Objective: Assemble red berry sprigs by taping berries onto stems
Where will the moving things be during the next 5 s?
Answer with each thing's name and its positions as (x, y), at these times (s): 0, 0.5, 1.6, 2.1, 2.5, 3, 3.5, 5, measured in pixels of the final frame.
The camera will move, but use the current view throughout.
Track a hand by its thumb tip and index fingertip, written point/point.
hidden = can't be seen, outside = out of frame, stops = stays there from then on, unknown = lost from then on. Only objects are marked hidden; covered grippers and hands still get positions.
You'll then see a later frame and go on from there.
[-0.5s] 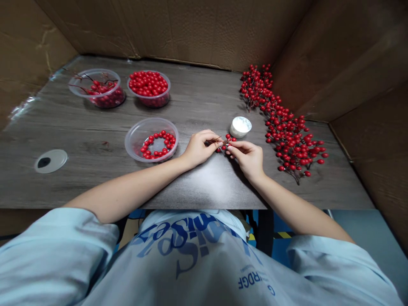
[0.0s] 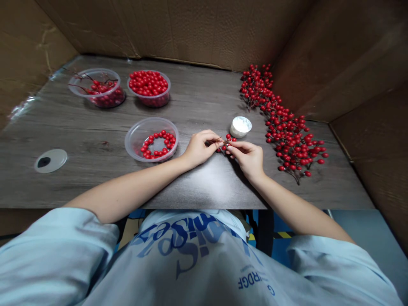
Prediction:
red berry sprig: (225, 144) (226, 143) hidden hidden hidden (224, 134) (226, 145) (228, 153)
single red berry: hidden hidden hidden hidden (176, 131) (239, 131) (234, 138) (232, 147)

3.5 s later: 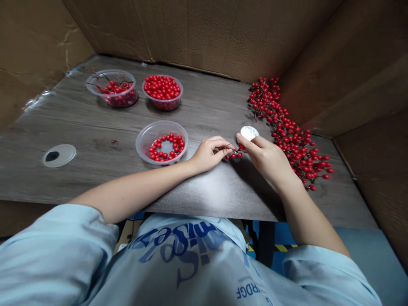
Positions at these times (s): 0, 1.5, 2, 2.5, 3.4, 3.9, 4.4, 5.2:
red berry sprig: (233, 154) (234, 161) (234, 162) (232, 147) (232, 144) (232, 146) (231, 148) (232, 140)
single red berry: (242, 147) (239, 155) (238, 156) (250, 145) (236, 150) (234, 151) (233, 152) hidden
left hand: (231, 149)/(234, 150) (232, 156)/(232, 160) (233, 156)/(232, 159) (229, 146)/(230, 147) (227, 146)/(230, 147) (228, 147)/(230, 148) (229, 148)/(230, 151) (228, 140)/(226, 140)
right hand: (250, 149)/(237, 136) (244, 157)/(233, 146) (243, 157)/(232, 146) (247, 149)/(246, 143) (238, 155)/(234, 153) (238, 156)/(233, 154) (238, 156)/(233, 156) (244, 150)/(242, 147)

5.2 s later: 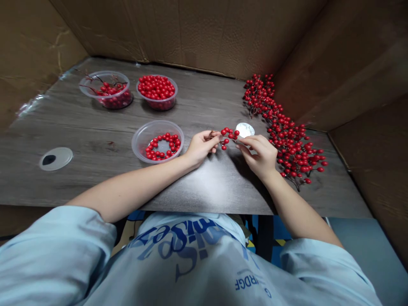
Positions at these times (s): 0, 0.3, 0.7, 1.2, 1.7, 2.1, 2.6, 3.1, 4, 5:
red berry sprig: (228, 137) (234, 135) (261, 127) (263, 129) (265, 128) (264, 128) (258, 131) (258, 131) (261, 130) (272, 130)
left hand: (224, 136)/(221, 136) (229, 139)/(226, 135) (239, 126)/(240, 118) (252, 114)/(253, 111) (260, 110)/(260, 112) (256, 120)/(256, 123) (248, 124)/(248, 126) (246, 125)/(245, 128) (246, 124)/(245, 126) (251, 130)/(252, 131)
right hand: (239, 146)/(238, 143) (247, 141)/(243, 141) (268, 133)/(269, 134) (270, 137)/(269, 138) (271, 133)/(271, 135) (274, 132)/(270, 133) (268, 134)/(265, 136) (268, 135)/(265, 135) (271, 132)/(268, 134) (286, 128)/(283, 131)

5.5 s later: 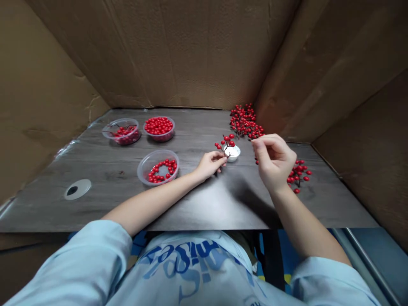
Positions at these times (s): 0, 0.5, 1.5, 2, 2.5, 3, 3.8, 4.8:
single red berry: hidden hidden hidden (147, 163) (201, 155) (232, 153) (229, 157) (226, 159)
right hand: (254, 143)/(250, 146) (153, 168)/(151, 170) (154, 178)/(148, 182) (149, 165)/(145, 164) (202, 156)/(199, 153) (232, 155)/(230, 152) (228, 160)/(227, 158) (225, 161)/(222, 159)

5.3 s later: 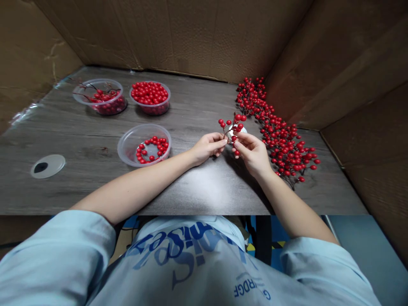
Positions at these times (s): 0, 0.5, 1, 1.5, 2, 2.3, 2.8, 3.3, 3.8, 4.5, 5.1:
red berry sprig: (232, 127) (231, 126) (235, 130) (236, 132) (236, 132) (235, 131) (227, 124) (227, 124) (233, 132) (237, 133) (237, 134)
single red berry: (234, 139) (235, 141) (233, 146) (232, 147) (231, 147) (232, 147) (231, 136) (231, 136) hidden hidden hidden
single red berry: (237, 153) (238, 152) (237, 153) (236, 153) (235, 153) (235, 152) (240, 143) (242, 141) (234, 143) stops
left hand: (232, 141)/(226, 143) (227, 138)/(223, 139) (225, 140)/(224, 142) (225, 140)/(224, 142) (226, 141)/(225, 143) (226, 141)/(225, 143) (222, 136)/(222, 137) (224, 136)/(222, 138) (227, 140)/(223, 142) stops
right hand: (233, 143)/(233, 136) (235, 142)/(237, 134) (234, 142)/(238, 136) (233, 143)/(237, 139) (232, 143)/(237, 139) (232, 143)/(237, 140) (241, 136)/(238, 138) (247, 133)/(242, 139) (233, 143)/(234, 141) (231, 144)/(230, 140) (231, 143)/(229, 140)

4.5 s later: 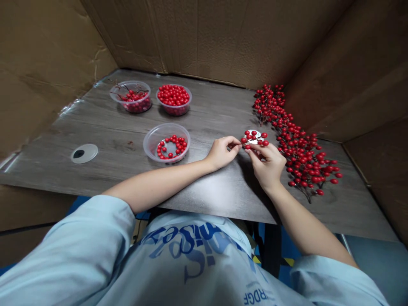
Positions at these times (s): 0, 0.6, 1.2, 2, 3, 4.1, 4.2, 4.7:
red berry sprig: (254, 139) (254, 140) (254, 140) (255, 120) (273, 124) (270, 130) (272, 126) hidden
left hand: (240, 146)/(242, 147) (241, 146)/(241, 148) (241, 147)/(241, 148) (253, 134)/(249, 134) (268, 128)/(267, 126) (265, 130)/(267, 129) (264, 130)/(265, 130) (219, 101)/(225, 103)
right hand: (248, 149)/(247, 145) (248, 148)/(246, 145) (247, 148)/(245, 145) (270, 145)/(268, 140) (267, 138)/(268, 126) (264, 137)/(261, 132) (267, 137)/(265, 130) (221, 108)/(218, 103)

